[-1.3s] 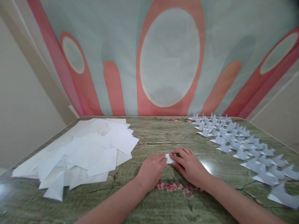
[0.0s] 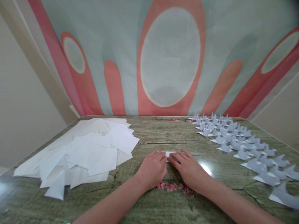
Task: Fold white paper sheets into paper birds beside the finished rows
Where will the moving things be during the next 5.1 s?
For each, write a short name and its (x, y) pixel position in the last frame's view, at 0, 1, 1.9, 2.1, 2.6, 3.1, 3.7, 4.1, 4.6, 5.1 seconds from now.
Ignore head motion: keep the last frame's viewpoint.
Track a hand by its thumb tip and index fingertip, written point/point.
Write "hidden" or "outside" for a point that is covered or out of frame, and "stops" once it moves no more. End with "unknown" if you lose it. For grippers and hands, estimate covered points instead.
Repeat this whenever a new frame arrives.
folded white paper: (168, 155) (171, 157) (168, 156) (168, 156) (167, 157) (169, 158) (173, 160) (173, 163) (173, 162) (175, 156)
left hand: (166, 164)/(168, 159) (167, 167)/(169, 159) (166, 175)/(161, 164) (166, 174)/(161, 165) (164, 172)/(160, 165) (161, 164)/(164, 156) (164, 158)/(166, 148) (164, 155)/(163, 144) (165, 156)/(165, 147) (170, 165)/(170, 149)
right hand: (177, 166)/(167, 160) (183, 166)/(179, 165) (184, 167)/(179, 164) (183, 166)/(179, 165) (172, 159)/(170, 150) (172, 164)/(170, 157) (177, 159)/(174, 157) (177, 160)/(175, 163) (177, 160)/(176, 163) (180, 155)/(177, 157)

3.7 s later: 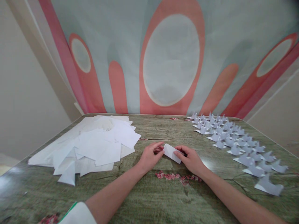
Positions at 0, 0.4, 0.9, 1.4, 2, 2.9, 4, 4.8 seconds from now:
left hand: (164, 152)/(165, 143) (164, 149)/(163, 139) (165, 149)/(164, 142) (169, 157)/(170, 143) (170, 158)/(170, 143) (165, 150)/(169, 146) (168, 155)/(170, 148) (169, 157)/(172, 150)
right hand: (176, 152)/(172, 151) (176, 153)/(174, 156) (176, 153)/(174, 156) (178, 149)/(175, 151) (175, 156)/(171, 157) (177, 153)/(174, 149) (177, 154)/(173, 150) (174, 160)/(167, 153)

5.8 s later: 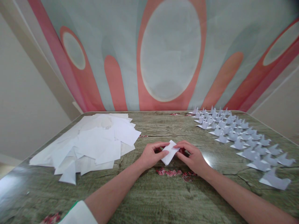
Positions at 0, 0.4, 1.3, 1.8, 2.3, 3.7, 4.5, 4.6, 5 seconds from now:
left hand: (169, 153)/(170, 144) (169, 153)/(171, 146) (169, 153)/(172, 148) (170, 153)/(171, 147) (166, 148)/(169, 144) (170, 154)/(171, 149) stops

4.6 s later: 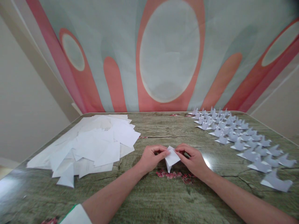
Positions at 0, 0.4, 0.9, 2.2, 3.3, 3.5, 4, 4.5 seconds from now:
folded white paper: (171, 158) (172, 159) (172, 153) (175, 153) (176, 153) (177, 153) (176, 153) (174, 156)
right hand: (176, 153)/(175, 154) (176, 153)/(176, 155) (178, 150)/(178, 151) (181, 149)/(180, 150) (181, 152)/(180, 153) (181, 152)/(181, 154) (182, 152)/(181, 145) (179, 154)/(177, 150)

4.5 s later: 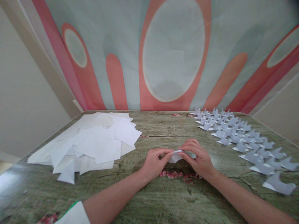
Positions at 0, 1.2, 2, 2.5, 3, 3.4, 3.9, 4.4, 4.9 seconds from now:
folded white paper: (176, 156) (175, 161) (176, 157) (175, 157) (175, 160) (174, 161) (172, 158) (168, 152) (173, 147)
left hand: (173, 154)/(177, 154) (173, 157)/(177, 159) (174, 155)/(176, 157) (172, 154)/(175, 157) (172, 155)/(175, 160) (174, 156)/(174, 160) (173, 155)/(174, 158) (168, 148)/(168, 153) (169, 150)/(168, 142)
right hand: (180, 153)/(178, 150) (179, 156)/(179, 157) (179, 155)/(180, 157) (179, 155)/(176, 155) (179, 154)/(179, 159) (177, 156)/(178, 160) (174, 158)/(179, 164) (176, 154)/(179, 160) (179, 149)/(179, 153)

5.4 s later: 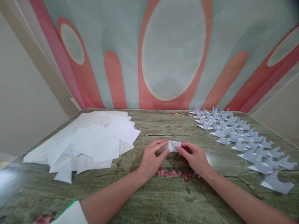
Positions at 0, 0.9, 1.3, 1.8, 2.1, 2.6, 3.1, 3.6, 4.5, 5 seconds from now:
folded white paper: (173, 146) (173, 151) (173, 149) (173, 149) (172, 151) (173, 154) (174, 154) (173, 155) (173, 157) (176, 157)
left hand: (169, 151)/(171, 143) (171, 152)/(172, 149) (172, 152)/(172, 151) (171, 152)/(171, 151) (170, 151)/(170, 151) (171, 152)/(171, 153) (172, 153)/(172, 155) (171, 153)/(173, 153) (172, 154)/(170, 151) (174, 154)/(176, 156)
right hand: (178, 148)/(178, 150) (177, 152)/(175, 151) (177, 153)/(174, 151) (177, 153)/(172, 150) (176, 153)/(171, 151) (176, 153)/(171, 152) (175, 152)/(172, 153) (174, 152)/(171, 153) (174, 154)/(171, 155) (176, 151)/(174, 154)

